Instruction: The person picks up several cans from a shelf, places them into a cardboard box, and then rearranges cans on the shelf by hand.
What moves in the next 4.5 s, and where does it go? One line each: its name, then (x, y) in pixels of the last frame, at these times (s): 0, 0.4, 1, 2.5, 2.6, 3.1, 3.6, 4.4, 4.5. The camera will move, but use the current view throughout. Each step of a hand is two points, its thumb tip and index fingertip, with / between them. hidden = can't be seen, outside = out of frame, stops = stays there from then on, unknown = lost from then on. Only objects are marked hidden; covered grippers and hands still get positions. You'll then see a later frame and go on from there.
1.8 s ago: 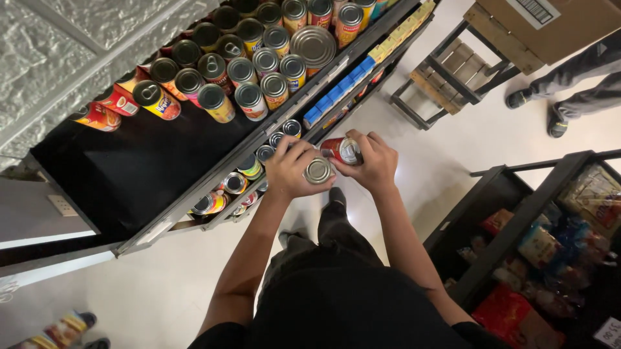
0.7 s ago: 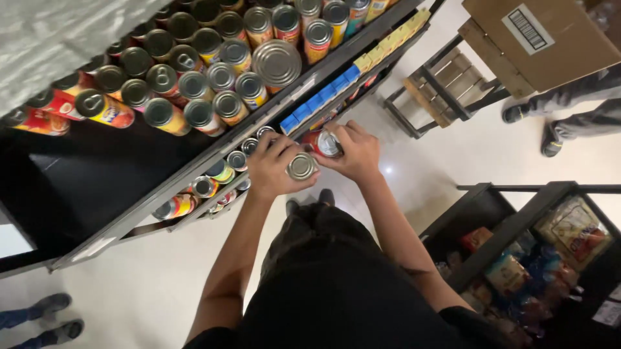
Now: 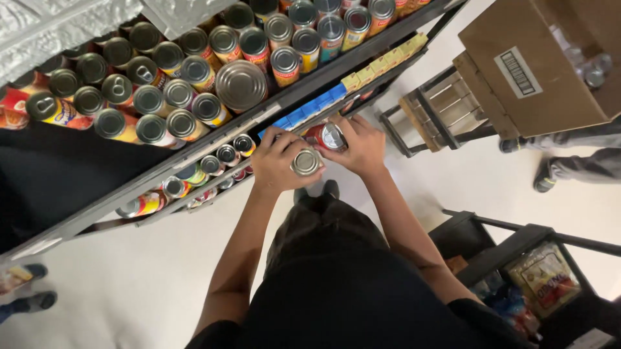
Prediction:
bunch of small cans with orange label and silver lids: (301, 159) (321, 146) (386, 110) outside outside outside (601, 7) (596, 19) (604, 19)
bunch of small red cans: (328, 137) (356, 126) (424, 76) outside outside outside outside outside outside
left hand: (320, 164)/(306, 148) (335, 153)/(322, 137) (387, 121)/(370, 106) (534, 33)/(526, 8) (568, 24)/outside (596, 14)/outside (548, 57)/(567, 41) (555, 48)/(562, 44) (562, 51)/(567, 44)
right hand: (315, 146)/(332, 117) (334, 138)/(352, 110) (383, 105)/(399, 73) (517, 22)/outside (550, 18)/outside outside (569, 47)/(598, 26) (565, 59)/(587, 32) (569, 60)/(585, 40)

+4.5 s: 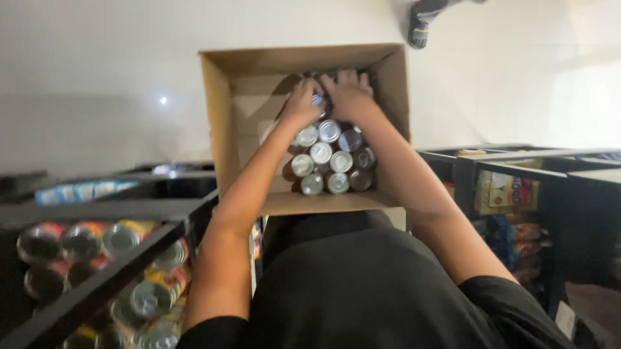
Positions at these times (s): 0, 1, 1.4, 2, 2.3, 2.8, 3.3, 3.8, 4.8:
bunch of small cans with orange label and silver lids: (314, 100) (329, 104) (326, 115) (325, 141) stops
bunch of small red cans: (347, 89) (370, 101) (373, 101) (378, 123) stops
left hand: (322, 103)/(317, 91) (332, 105)/(329, 88) (337, 104)/(332, 85) (336, 141)/(333, 111) (328, 91)/(332, 69) (366, 124)/(360, 101) (347, 172)/(337, 163) (428, 176)/(443, 138) (417, 248)/(407, 214)
right hand: (334, 113)/(325, 81) (341, 107)/(340, 80) (342, 102)/(345, 82) (336, 135)/(339, 120) (370, 95)/(375, 70) (353, 144)/(342, 144) (353, 183)/(364, 185) (442, 192)/(460, 164) (446, 250)/(486, 228)

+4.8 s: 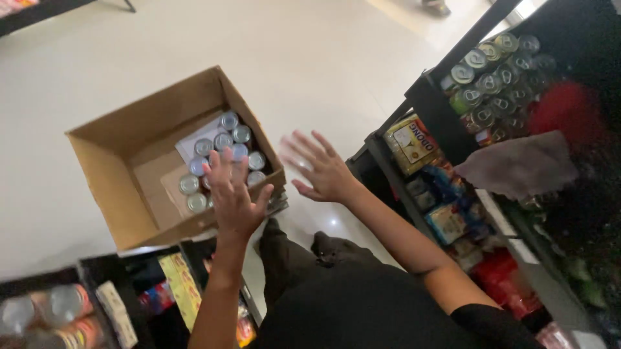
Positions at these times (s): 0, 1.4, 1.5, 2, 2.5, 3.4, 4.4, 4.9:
left hand: (267, 180)/(225, 150) outside outside outside outside outside outside outside
right hand: (296, 171)/(296, 132) outside outside outside outside outside outside outside

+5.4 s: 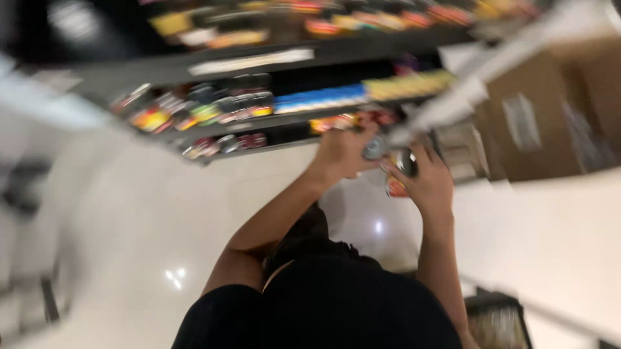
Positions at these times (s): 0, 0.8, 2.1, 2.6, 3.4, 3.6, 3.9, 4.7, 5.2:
pair of red and orange cans: (369, 150) outside (589, 112) (561, 120) (556, 122) (569, 106) (567, 114) (575, 104) (575, 104)
pair of yellow and red cans: (400, 173) outside outside outside outside (597, 132) (610, 141) stops
left hand: (388, 166)/(378, 126) outside (569, 131)/(587, 114) (557, 141)/(567, 135) (557, 145)/(559, 122) (565, 123)/(561, 101) (559, 130)/(567, 119) (601, 80)/(593, 75) (518, 75)/(515, 69)
right hand: (387, 166)/(413, 148) outside (608, 125)/(614, 120) (617, 125)/outside (589, 103)/(592, 99) (554, 130)/(555, 136) (556, 136)/(550, 141) (580, 122)/(574, 123) (530, 109)/(524, 94)

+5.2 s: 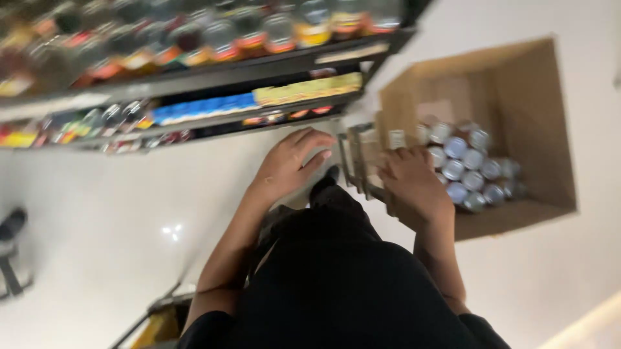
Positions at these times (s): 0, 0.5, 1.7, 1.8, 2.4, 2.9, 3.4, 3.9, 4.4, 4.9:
left hand: (328, 155)/(329, 145) (131, 251)/(130, 240) outside outside outside outside outside outside outside outside
right hand: (378, 173)/(380, 151) (169, 246)/(160, 225) outside outside outside outside outside outside outside outside

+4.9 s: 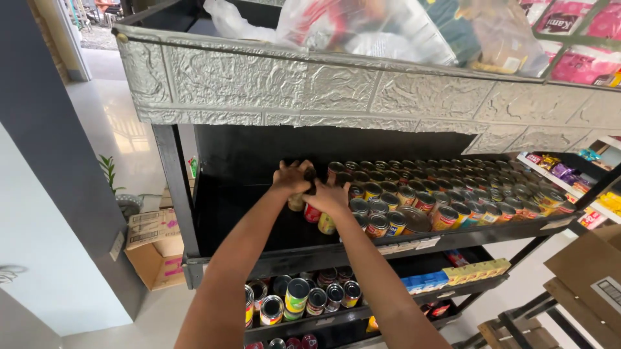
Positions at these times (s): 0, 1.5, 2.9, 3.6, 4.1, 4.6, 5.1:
bunch of red and tan cans: (296, 184) (253, 219) (246, 222) (250, 222) (269, 221) (261, 221) (331, 227)
bunch of pink and yellow-orange cans: (319, 215) (295, 234) (290, 228) (312, 217) (316, 220) (320, 217) (393, 219)
small red and tan can: hidden (285, 197) (282, 197) (296, 180) stops
left hand: (311, 183)/(309, 167) (268, 228)/(262, 203) (262, 238)/(251, 207) (251, 218)/(236, 202) (282, 242)/(275, 207) (274, 232)/(265, 208) (336, 237)/(321, 209)
right hand: (304, 198)/(317, 178) (287, 246)/(280, 219) (280, 250)/(280, 214) (304, 217)/(318, 201) (301, 226)/(323, 206) (312, 222)/(332, 205) (377, 232)/(405, 214)

